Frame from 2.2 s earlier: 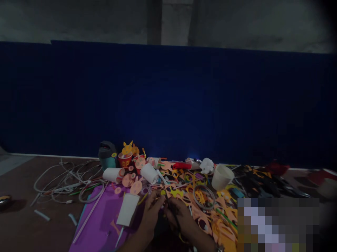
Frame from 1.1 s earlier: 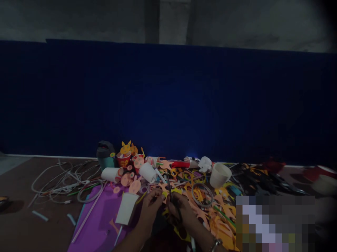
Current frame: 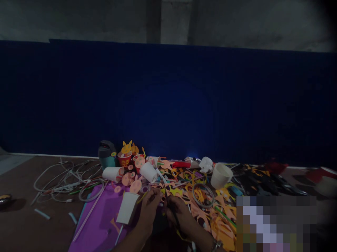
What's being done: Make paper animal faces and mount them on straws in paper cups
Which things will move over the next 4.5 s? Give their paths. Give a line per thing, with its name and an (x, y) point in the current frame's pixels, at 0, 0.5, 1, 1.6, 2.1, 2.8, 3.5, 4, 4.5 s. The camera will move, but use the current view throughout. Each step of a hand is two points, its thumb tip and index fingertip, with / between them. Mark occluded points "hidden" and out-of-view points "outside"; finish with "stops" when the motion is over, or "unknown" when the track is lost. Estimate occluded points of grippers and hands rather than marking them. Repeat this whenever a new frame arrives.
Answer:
scissors: (166, 197) (166, 196) (166, 196) (167, 198) (192, 186) hidden hidden hidden hidden
white marker with purple end: (161, 176) (161, 176) (161, 176) (161, 176) (161, 176) (161, 176) (161, 176) (176, 166) (178, 161)
small yellow paper cutout: (163, 191) (162, 191) (161, 190) (161, 191) (167, 213) (157, 221) hidden hidden hidden
left hand: (162, 192)/(162, 195) (162, 192)/(161, 196) (162, 192)/(160, 197) (161, 192)/(161, 195) (163, 211)/(164, 215) (153, 235)/(159, 230) (158, 235)/(158, 229) (157, 233)/(160, 226) (157, 235)/(161, 218)
right hand: (163, 211)/(166, 211) (166, 207)/(167, 212) (164, 212)/(166, 211) (166, 207)/(168, 209) (190, 191)/(193, 187) (191, 189)/(195, 183) (181, 181)/(178, 182) (174, 167)/(172, 169) (176, 162)/(175, 161)

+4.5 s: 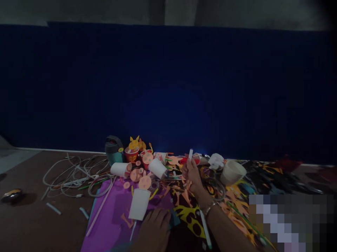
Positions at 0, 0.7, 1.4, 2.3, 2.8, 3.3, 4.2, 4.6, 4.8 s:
white marker with purple end: (190, 158) (186, 177) (181, 198) (179, 203) stops
left hand: (169, 231)/(172, 215) (169, 231)/(173, 221) (166, 228)/(166, 232) (166, 228)/(165, 228) stops

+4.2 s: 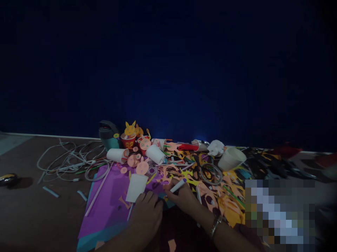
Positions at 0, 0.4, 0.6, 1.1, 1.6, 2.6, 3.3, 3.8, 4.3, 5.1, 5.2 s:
white marker with purple end: (176, 187) (176, 188) (176, 187) (176, 188) (176, 188) (176, 187) (196, 179) (215, 166) (181, 186) (179, 190) (179, 190)
right hand: (167, 190)/(171, 194) (168, 191)/(172, 194) (168, 192)/(171, 195) (168, 191)/(171, 194) (168, 191)/(171, 194) (167, 192)/(170, 194) (181, 173)/(176, 178) (201, 156)/(194, 158) (171, 186)/(174, 188) (170, 192)/(173, 194) (170, 193)/(173, 194)

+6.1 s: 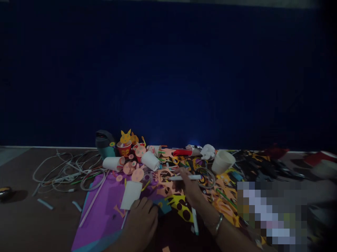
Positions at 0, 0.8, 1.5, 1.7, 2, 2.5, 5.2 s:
white marker with purple end: (185, 178) (182, 170) (192, 168) (191, 166) (192, 166) (192, 166) hidden
left hand: (155, 214)/(157, 215) (163, 193)/(167, 191) (167, 167)/(168, 163) (167, 169)/(169, 164) (169, 172)/(172, 167) (174, 176)/(177, 177) unknown
right hand: (179, 172)/(176, 178) (175, 169)/(172, 161) (185, 161)/(178, 162) (186, 157)/(180, 165) (184, 158)/(181, 168) (184, 160)/(181, 171) (189, 175)/(179, 174)

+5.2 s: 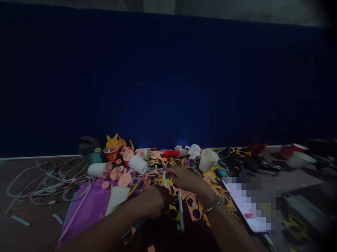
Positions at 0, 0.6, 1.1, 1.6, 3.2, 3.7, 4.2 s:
scissors: hidden hidden hidden hidden (184, 166) (197, 154) (203, 148)
right hand: (174, 176)/(165, 176) (167, 177)/(169, 184) (167, 172)/(164, 168) (175, 163)/(172, 161) (182, 172)/(180, 174) (199, 159)/(195, 155) (204, 153)/(201, 147)

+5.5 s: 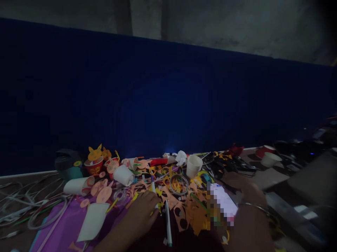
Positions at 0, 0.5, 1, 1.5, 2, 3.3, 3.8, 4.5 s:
scissors: hidden hidden hidden (173, 185) hidden (140, 189) (143, 185) (145, 186)
yellow paper scrap with holes: hidden hidden hidden (147, 185) (123, 167) (135, 172) (137, 176) (137, 176)
left hand: (157, 209)/(164, 205) (157, 209)/(164, 204) (154, 191)/(157, 186) (146, 191)/(146, 190) (127, 176)/(123, 176) (135, 179)/(134, 182) stops

